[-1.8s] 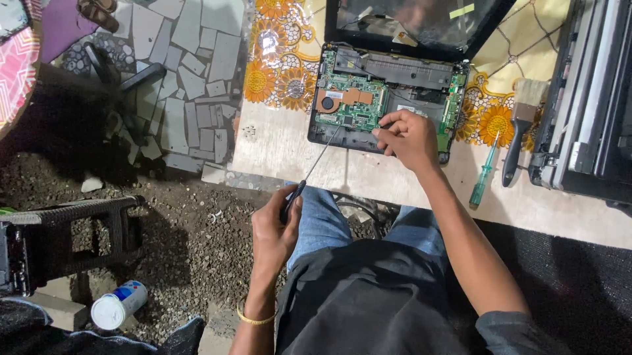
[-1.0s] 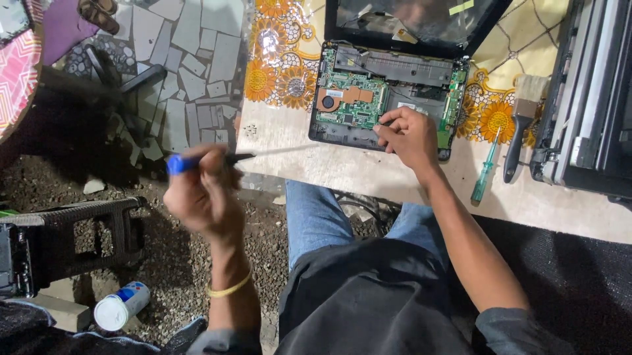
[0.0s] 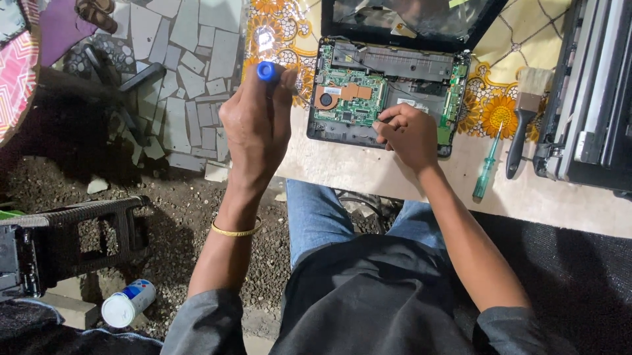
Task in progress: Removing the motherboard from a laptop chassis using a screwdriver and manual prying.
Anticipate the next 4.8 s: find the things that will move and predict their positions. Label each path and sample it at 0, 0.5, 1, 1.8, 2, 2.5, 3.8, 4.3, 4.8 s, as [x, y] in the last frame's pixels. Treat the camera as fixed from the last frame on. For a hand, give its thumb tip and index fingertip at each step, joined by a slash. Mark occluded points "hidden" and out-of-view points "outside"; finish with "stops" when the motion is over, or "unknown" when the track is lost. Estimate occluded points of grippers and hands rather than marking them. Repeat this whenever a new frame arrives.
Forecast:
black screwdriver with blue cap: [270, 78] [316, 101] [322, 75] [292, 70] [303, 73] [297, 69] [291, 65] [274, 68] [263, 78]
left hand: [290, 76]/[286, 88] [335, 96]/[312, 118] [338, 82]/[324, 93] [315, 65]/[309, 59] [317, 80]/[304, 99] [310, 78]/[309, 88] [311, 74]/[280, 84] [304, 65]/[280, 72] [294, 83]/[274, 83]
right hand: [377, 122]/[378, 120] [354, 96]/[351, 77] [330, 50]/[322, 55] [294, 46]/[283, 40] [300, 40]/[289, 46] [294, 76]/[292, 61] [297, 72]/[285, 44] [339, 102]/[334, 87] [373, 113]/[363, 112]

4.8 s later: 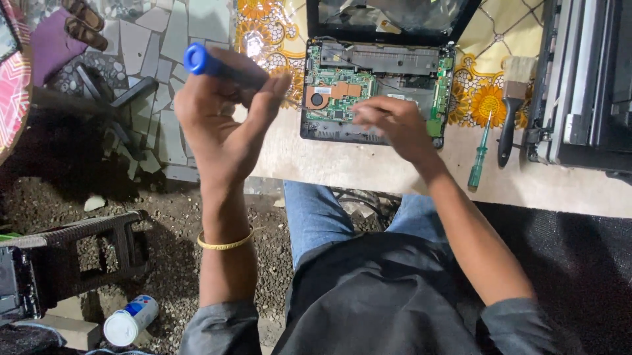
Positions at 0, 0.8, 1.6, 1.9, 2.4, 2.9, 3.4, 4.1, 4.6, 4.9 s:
black screwdriver with blue cap: [252, 77] [265, 90] [286, 184] [269, 175] [288, 183] [283, 174] [297, 185] [285, 186] [242, 129] [294, 34]
left hand: [282, 80]/[263, 82] [291, 87]/[287, 89] [292, 195]/[284, 180] [245, 200]/[251, 184] [285, 196]/[275, 195] [277, 186]/[272, 184] [295, 196]/[290, 193] [279, 205]/[277, 195] [217, 122]/[228, 121] [325, 34]/[314, 48]
right hand: [364, 110]/[354, 110] [463, 100]/[457, 103] [382, 110]/[383, 102] [377, 111]/[379, 104] [384, 96]/[384, 79] [385, 96]/[386, 85] [388, 95]/[385, 87] [391, 97]/[384, 74] [371, 105]/[380, 76] [370, 103]/[378, 80]

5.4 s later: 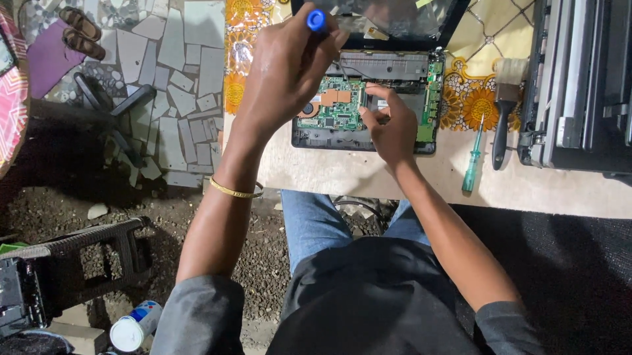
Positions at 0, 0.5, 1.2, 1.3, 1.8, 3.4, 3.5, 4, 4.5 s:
black screwdriver with blue cap: [320, 34] [271, 21] [271, 25] [272, 23] [275, 26] [316, 21] [329, 37] [333, 37] [333, 41]
left hand: [341, 35]/[333, 39] [254, 1]/[261, 8] [262, 2]/[266, 9] outside/[267, 9] [262, 5]/[273, 10] outside/[311, 14] [330, 4]/[323, 27] [352, 24]/[340, 46] [353, 28]/[341, 44]

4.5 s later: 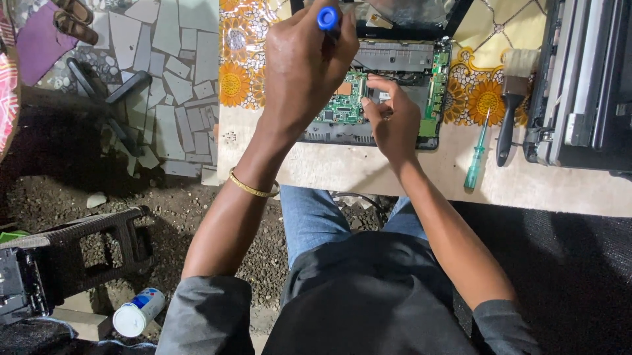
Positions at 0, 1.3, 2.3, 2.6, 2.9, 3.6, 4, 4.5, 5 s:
black screwdriver with blue cap: [333, 33] hidden hidden outside outside [411, 4] [404, 7] [374, 6] [369, 11]
left hand: [355, 19]/[341, 35] [369, 33]/[361, 40] [381, 29]/[364, 44] [386, 21]/[392, 1] [372, 34]/[366, 49] [386, 35]/[383, 55] [392, 41]/[369, 51] [384, 40]/[353, 44] [384, 27]/[350, 34]
right hand: [366, 98]/[368, 86] [347, 2]/[339, 7] outside outside outside outside outside/[408, 9] [355, 1]/outside [357, 27]/[358, 4]

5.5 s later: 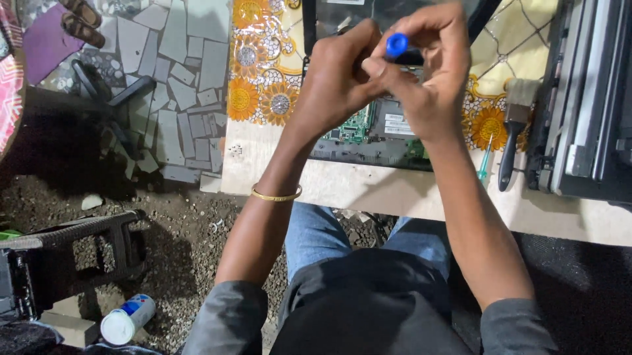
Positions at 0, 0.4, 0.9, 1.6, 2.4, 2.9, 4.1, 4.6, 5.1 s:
black screwdriver with blue cap: [390, 53] [389, 45] [378, 56] [370, 53] [368, 46] [370, 51] [389, 70] [367, 75] [348, 59]
left hand: [393, 66]/[358, 64] [391, 69]/[381, 64] [378, 70]/[378, 60] [384, 69]/[370, 70] [382, 60]/[362, 67] [385, 64]/[368, 67] [415, 85]/[397, 87] [393, 85]/[379, 86] [371, 70]/[358, 75]
right hand: [366, 61]/[406, 32] [375, 52]/[389, 37] [381, 66]/[389, 40] [402, 97]/[401, 93] [405, 99]/[403, 96] [405, 100]/[403, 99] [414, 112]/[406, 118] [466, 114]/[461, 139] [466, 134]/[461, 142]

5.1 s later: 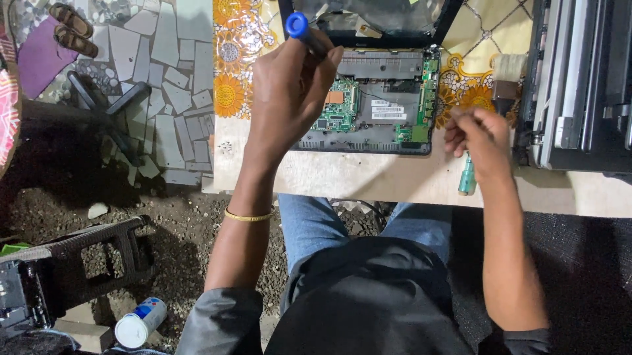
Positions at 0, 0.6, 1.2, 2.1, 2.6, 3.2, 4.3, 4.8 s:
black screwdriver with blue cap: [317, 45] [331, 40] [241, 156] [269, 192] [273, 191] [271, 193] [263, 202] [251, 171]
green laptop motherboard: [337, 105] [337, 105] [337, 105] [304, 108] [299, 108] [276, 113] [376, 133] [398, 147]
copper heatsink with fan: [333, 98] [333, 98] [333, 98] [309, 104] [310, 102] [304, 100] [327, 122] [327, 122]
left hand: [341, 55]/[329, 61] [349, 49]/[339, 55] [259, 152]/[266, 149] [255, 209]/[261, 192] [263, 204]/[272, 190] [258, 204]/[270, 191] [245, 209]/[258, 199] [253, 171]/[252, 150]
right hand: [453, 115]/[449, 123] [430, 122]/[428, 130] [373, 124]/[372, 125] [354, 91]/[362, 77] [348, 91]/[356, 66] [332, 80]/[340, 54] [428, 125]/[442, 104] [442, 148]/[454, 133]

